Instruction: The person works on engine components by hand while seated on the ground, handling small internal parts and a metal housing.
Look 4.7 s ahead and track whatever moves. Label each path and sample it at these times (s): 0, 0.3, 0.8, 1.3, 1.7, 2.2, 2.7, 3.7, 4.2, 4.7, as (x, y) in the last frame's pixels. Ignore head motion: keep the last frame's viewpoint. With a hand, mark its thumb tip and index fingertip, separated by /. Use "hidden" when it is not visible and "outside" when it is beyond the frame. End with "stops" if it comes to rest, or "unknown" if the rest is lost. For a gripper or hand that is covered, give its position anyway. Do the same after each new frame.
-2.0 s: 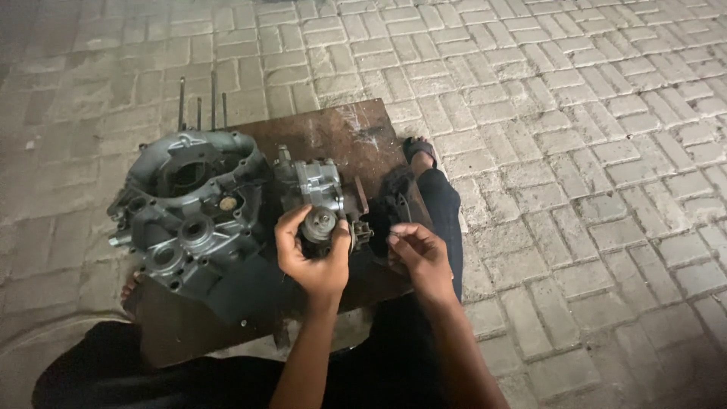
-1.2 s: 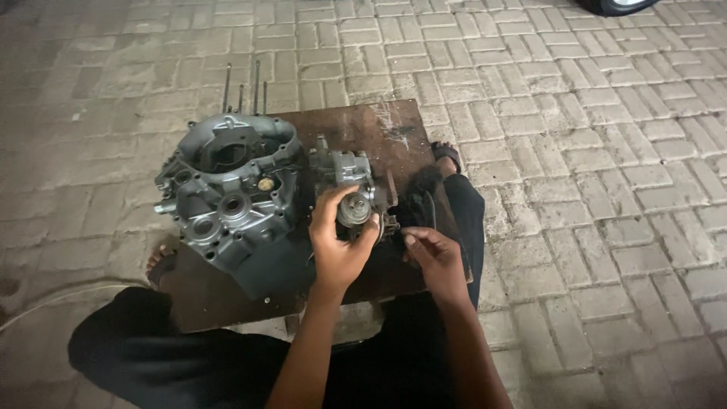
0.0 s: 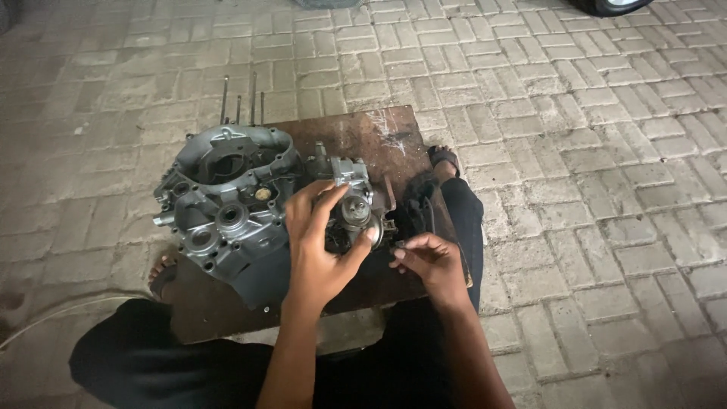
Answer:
small dark piece of sandpaper: (399, 245) (402, 248) (397, 263) (376, 260) (381, 241) (386, 227) (381, 248) (369, 245) (367, 255) (372, 248)
left hand: (370, 229)/(349, 185) (390, 271)/(389, 259) (394, 274)/(396, 257) (372, 269)/(377, 258) (369, 244)/(369, 234) (363, 224)/(366, 206) (316, 241)/(367, 209) (326, 236)/(368, 238) (329, 233)/(368, 241) (329, 235)/(365, 243)
right hand: (396, 254)/(404, 247) (401, 262)/(406, 256) (400, 278)/(398, 264) (377, 268)/(375, 255) (389, 240)/(380, 239) (391, 233)/(387, 227) (383, 255)/(381, 250) (371, 245)/(377, 248) (371, 259)/(375, 260) (376, 254)/(381, 255)

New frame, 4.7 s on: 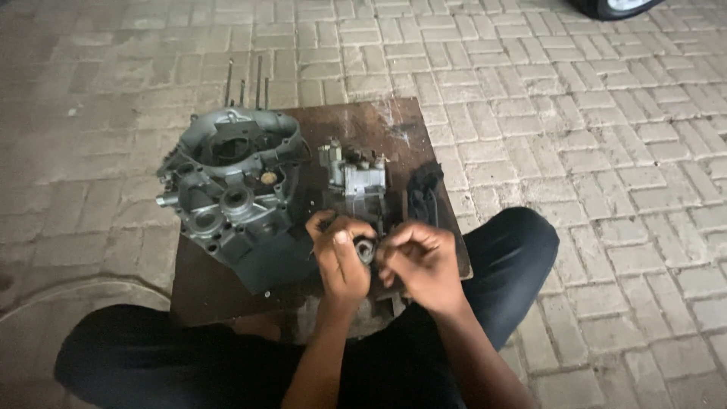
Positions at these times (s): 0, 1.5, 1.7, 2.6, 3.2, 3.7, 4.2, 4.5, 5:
silver metal carburetor: (359, 198) (353, 203) (354, 200) (359, 201) (377, 202) (370, 200) (378, 199) (376, 199) (371, 197)
small dark piece of sandpaper: (378, 245) (391, 247) (392, 245) (398, 242) (436, 238) (429, 237) (429, 241) (428, 242) (417, 247)
left hand: (335, 231)/(370, 241) (375, 260)/(393, 220) (376, 259)/(393, 218) (387, 257)/(397, 218) (432, 250)/(433, 211) (428, 246)/(426, 208) (425, 253)/(424, 208) (423, 254)/(422, 209) (406, 249)/(418, 213)
right hand: (383, 252)/(388, 253) (396, 247)/(398, 253) (398, 246)/(401, 250) (403, 247)/(405, 246) (440, 236)/(443, 239) (433, 235)/(440, 239) (432, 243)/(434, 241) (432, 245)/(434, 241) (421, 251)/(426, 254)

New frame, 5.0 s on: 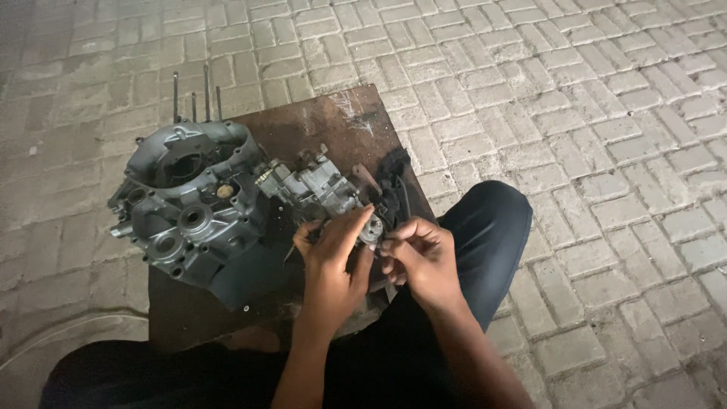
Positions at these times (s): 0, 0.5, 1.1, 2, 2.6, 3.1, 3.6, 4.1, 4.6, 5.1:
small dark piece of sandpaper: (382, 240) (380, 236) (385, 237) (403, 234) (398, 238) (395, 238) (396, 232) (397, 240) stops
left hand: (369, 244)/(373, 207) (369, 240)/(373, 203) (367, 248)/(372, 212) (381, 244)/(391, 221) (379, 245)/(387, 217) (377, 245)/(388, 222) (378, 243)/(388, 218) (377, 247)/(389, 222) stops
right hand: (386, 243)/(392, 246) (384, 237)/(389, 240) (390, 238)/(393, 244) (403, 229)/(413, 248) (401, 230)/(406, 248) (396, 226)/(402, 246) (400, 222)/(408, 237) (397, 225)/(412, 242) (392, 235)/(408, 240) (392, 235)/(414, 240)

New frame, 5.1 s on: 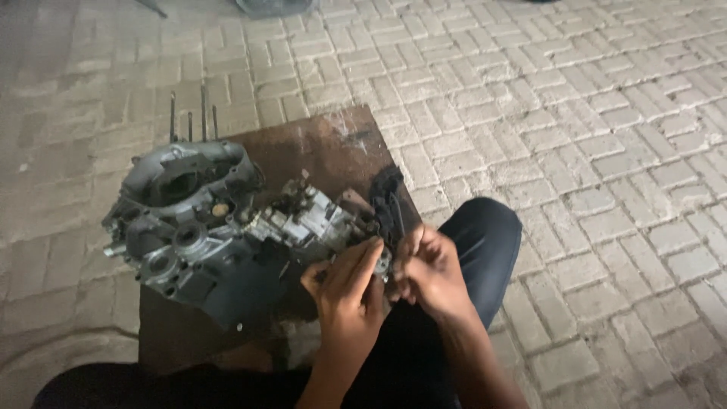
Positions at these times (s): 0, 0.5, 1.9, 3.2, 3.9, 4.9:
right hand: (389, 255)/(410, 259) (393, 242)/(415, 253) (399, 246)/(423, 261) (390, 268)/(418, 277) (394, 269)/(422, 278) (410, 257)/(431, 274)

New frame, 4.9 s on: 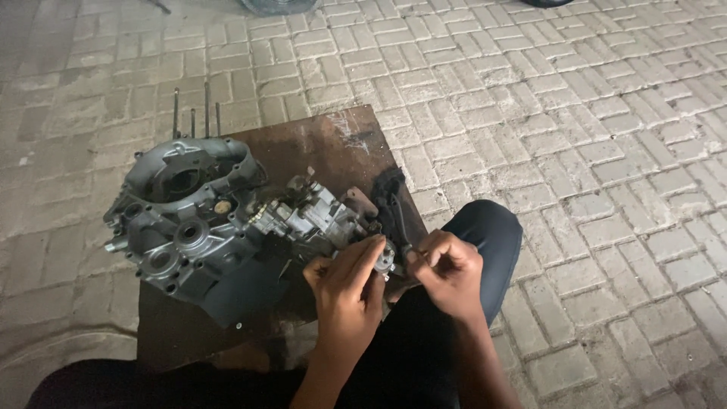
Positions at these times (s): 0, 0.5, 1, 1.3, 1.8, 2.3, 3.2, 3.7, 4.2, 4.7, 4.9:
silver metal carburetor: (324, 226) (342, 218) (362, 219) (382, 218) (387, 216) (383, 210) stops
small dark piece of sandpaper: (408, 250) (401, 253) (395, 252) (401, 248) (394, 246) (385, 244) (392, 234) (383, 244) (391, 231) (391, 242) (406, 220)
left hand: (378, 272)/(385, 241) (392, 268)/(373, 258) (373, 260)/(357, 243) (371, 244)/(390, 238) (361, 231)/(381, 238) (350, 216)/(372, 227) (366, 210)/(379, 218) (366, 210)/(378, 219) (365, 208)/(378, 218) stops
right hand: (412, 252)/(433, 269) (403, 261)/(405, 253) (397, 258)/(399, 249) (404, 254)/(407, 246) (396, 254)/(398, 247) (391, 249)/(389, 242) (391, 235)/(392, 235) (387, 245)/(389, 245) (396, 231)/(396, 232) (391, 244)/(391, 244) (410, 231)/(408, 215)

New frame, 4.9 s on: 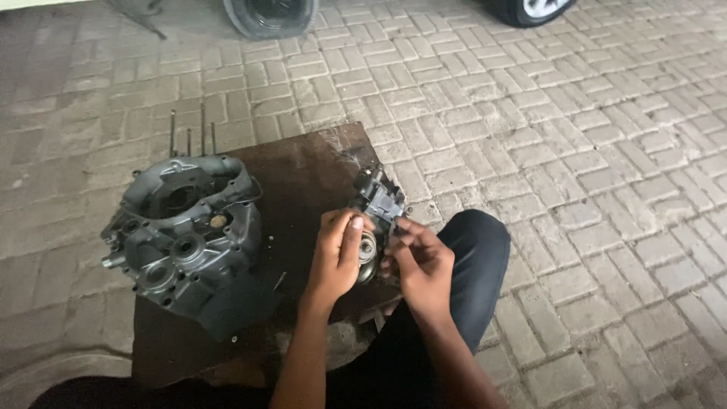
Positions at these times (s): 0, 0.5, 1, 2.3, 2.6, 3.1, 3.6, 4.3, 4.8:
silver metal carburetor: (374, 218) (353, 221) (354, 224) (343, 223) (334, 229) (328, 222) stops
small dark piece of sandpaper: (393, 231) (395, 241) (391, 245) (403, 217) (388, 231) (328, 243) (334, 251) (314, 254) (309, 249)
left hand: (356, 220)/(371, 227) (314, 197)/(336, 209) (334, 208)/(346, 218) (299, 203)/(325, 229) (296, 203)/(312, 230) (301, 230)/(313, 233) (277, 248)/(314, 238) stops
right hand: (397, 241)/(395, 226) (399, 245)/(397, 241) (392, 252)/(393, 245) (406, 219)/(405, 218) (393, 232)/(392, 230) (328, 246)/(328, 241) (339, 254)/(340, 249) (323, 250)/(316, 252) (317, 249)/(308, 249)

